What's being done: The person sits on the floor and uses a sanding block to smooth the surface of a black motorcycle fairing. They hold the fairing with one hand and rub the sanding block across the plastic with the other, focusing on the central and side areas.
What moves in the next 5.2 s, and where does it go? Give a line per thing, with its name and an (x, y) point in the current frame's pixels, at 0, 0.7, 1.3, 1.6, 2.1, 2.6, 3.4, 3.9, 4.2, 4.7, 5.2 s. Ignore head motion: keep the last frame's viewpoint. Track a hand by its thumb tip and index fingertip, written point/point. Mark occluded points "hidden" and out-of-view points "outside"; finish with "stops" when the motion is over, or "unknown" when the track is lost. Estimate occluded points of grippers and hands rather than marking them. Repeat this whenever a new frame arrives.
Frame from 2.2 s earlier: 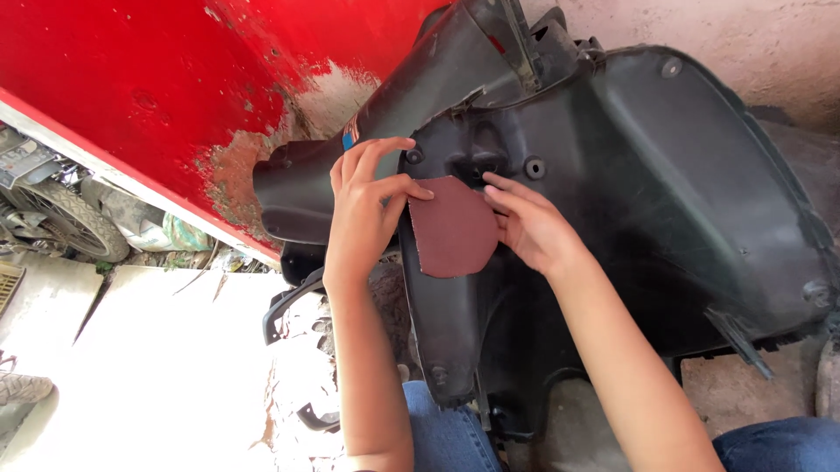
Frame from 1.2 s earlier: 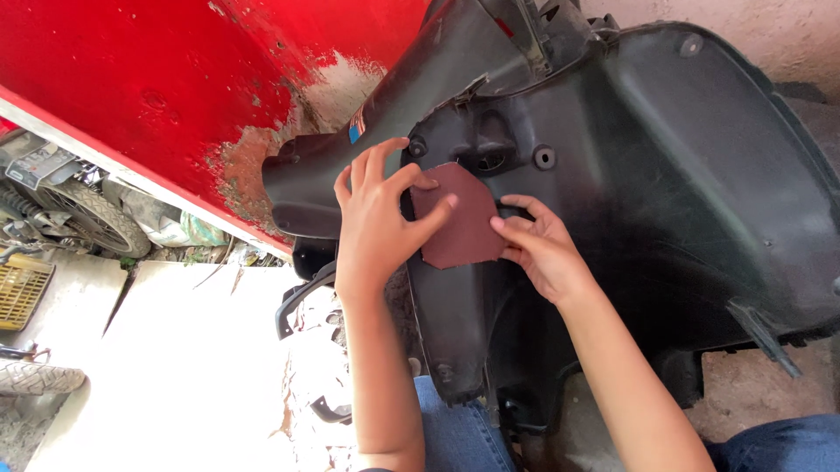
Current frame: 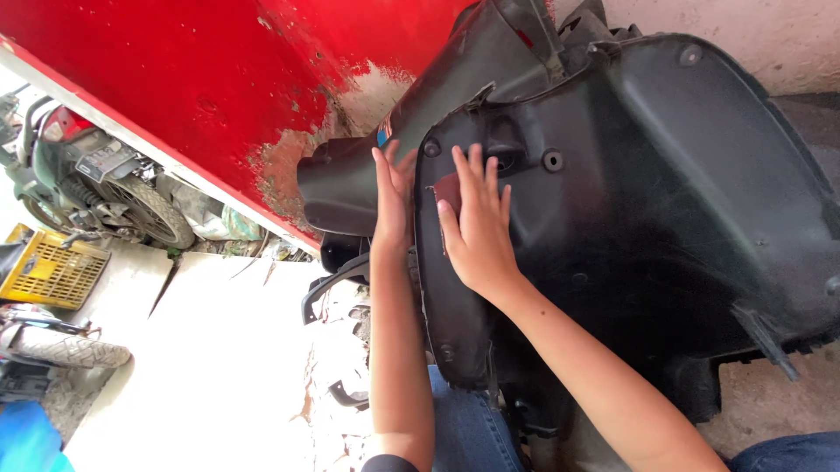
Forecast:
reddish-brown sandpaper piece: (467, 210) (459, 212) (454, 226) (453, 224) (461, 265) (458, 321) (495, 283) (505, 286) (512, 269) (506, 247) (518, 231)
left hand: (373, 154)/(396, 139) (391, 153)/(408, 135) (397, 156)/(410, 136) (398, 157)/(408, 136) (414, 159)/(409, 139) (422, 166)/(410, 142) (423, 172)/(412, 141) (425, 179)/(414, 144) stops
right hand: (441, 206)/(460, 150) (458, 216)/(488, 160) (448, 236)/(486, 177) (449, 233)/(487, 178) (455, 274)/(496, 223) (453, 339)/(492, 291) (494, 291)/(521, 255) (503, 297)/(529, 260) (508, 282)/(531, 246) (509, 253)/(528, 211) (516, 246)/(531, 202)

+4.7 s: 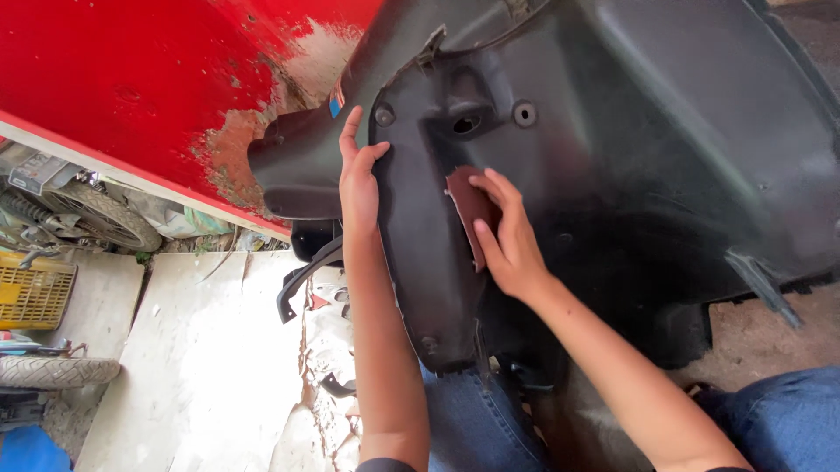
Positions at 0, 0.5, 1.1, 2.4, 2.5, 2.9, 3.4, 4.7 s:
reddish-brown sandpaper piece: (474, 215) (485, 194) (514, 182) (663, 147) (674, 143) (670, 116) (624, 53) (667, 184)
right hand: (478, 221)/(493, 171) (486, 211)/(496, 160) (500, 205)/(524, 159) (634, 164)/(652, 142) (639, 159)/(657, 148) (635, 137)/(656, 107) (589, 75)/(591, 22) (659, 217)/(633, 170)

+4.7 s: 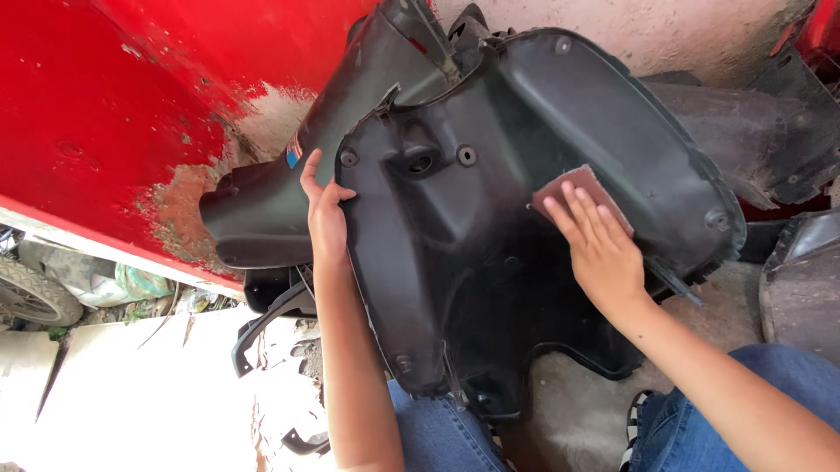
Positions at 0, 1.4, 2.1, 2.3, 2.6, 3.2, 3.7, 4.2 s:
reddish-brown sandpaper piece: (581, 207) (610, 194) (610, 221) (633, 202) (646, 207) (658, 221) (621, 183) (558, 209)
left hand: (342, 185)/(323, 150) (345, 190)/(323, 147) (343, 186)/(320, 144) (343, 188)/(321, 145) (342, 190)/(319, 146) (337, 190)/(316, 145) (333, 193)/(320, 154) (325, 183)/(331, 180)
right hand: (580, 234)/(555, 198) (594, 225)/(597, 184) (629, 253)/(612, 220) (627, 229)/(636, 197) (640, 243)/(648, 204) (656, 253)/(656, 220) (619, 210)/(626, 181) (581, 235)/(564, 208)

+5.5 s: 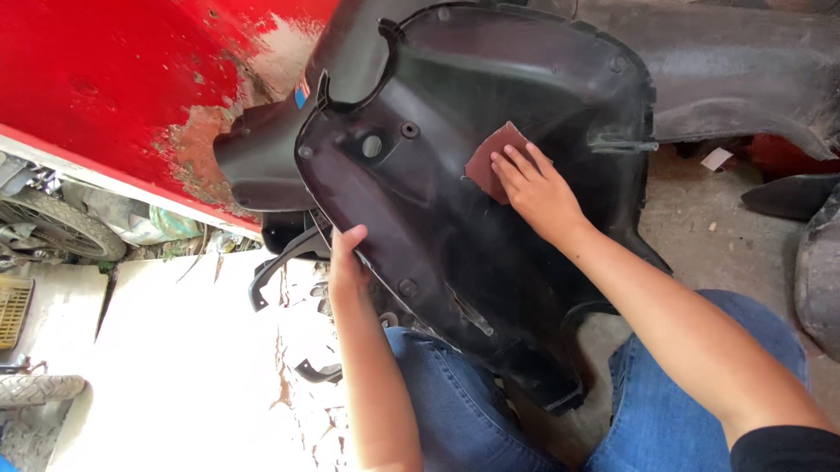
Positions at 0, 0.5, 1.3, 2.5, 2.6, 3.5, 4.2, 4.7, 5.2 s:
reddish-brown sandpaper piece: (501, 163) (502, 201) (457, 227) (452, 226) (449, 229) (436, 235) (436, 269) (439, 275) (434, 281)
wide black motorcycle fairing panel: (486, 184) (504, 175) (498, 176) stops
left hand: (354, 230)/(355, 200) (342, 234)/(358, 199) (335, 242)/(357, 199) (338, 246)/(362, 200) (334, 248)/(359, 201) (331, 241)/(350, 197) stops
right hand: (522, 189)/(499, 160) (502, 228)/(495, 199) (451, 267)/(450, 226) (446, 269)/(447, 229) (443, 275)/(441, 236) (443, 281)/(439, 254) (455, 311)/(447, 288) stops

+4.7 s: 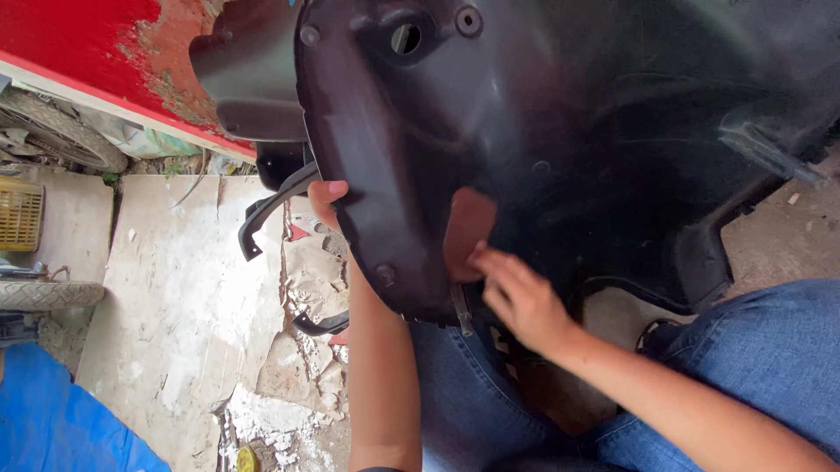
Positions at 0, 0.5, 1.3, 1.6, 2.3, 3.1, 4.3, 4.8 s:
reddish-brown sandpaper piece: (469, 235) (461, 240) (472, 223) (469, 231) (438, 236) (487, 191) (455, 254) (482, 227)
right hand: (489, 282)/(479, 258) (486, 278)/(476, 254) (487, 278)/(479, 247) (486, 287)/(476, 259) (462, 283)/(450, 259) (501, 247)/(488, 215) (482, 308)/(472, 281) (497, 283)/(489, 255)

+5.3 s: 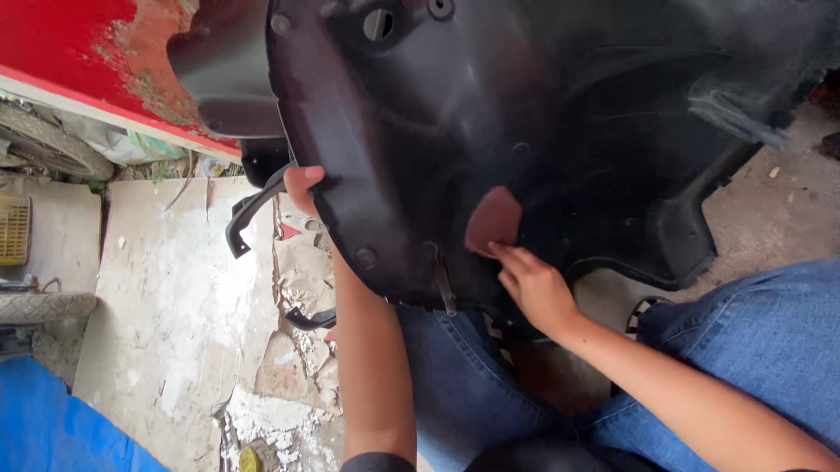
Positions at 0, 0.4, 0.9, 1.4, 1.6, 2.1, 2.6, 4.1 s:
reddish-brown sandpaper piece: (493, 223) (474, 245) (489, 232) (463, 238) (488, 210) (493, 160) (461, 144) (535, 122)
left hand: (315, 171)/(340, 111) (315, 172)/(332, 109) (313, 171)/(337, 111) (316, 170)/(336, 110) (312, 174)/(336, 112) (316, 177)/(346, 127) (317, 182)/(345, 113) (320, 175)/(343, 110)
right hand: (503, 273)/(494, 246) (486, 305)/(478, 273) (496, 284)/(487, 254) (476, 301)/(466, 270) (493, 264)/(485, 232) (492, 227)/(485, 188) (471, 213)/(461, 177) (521, 189)/(522, 147)

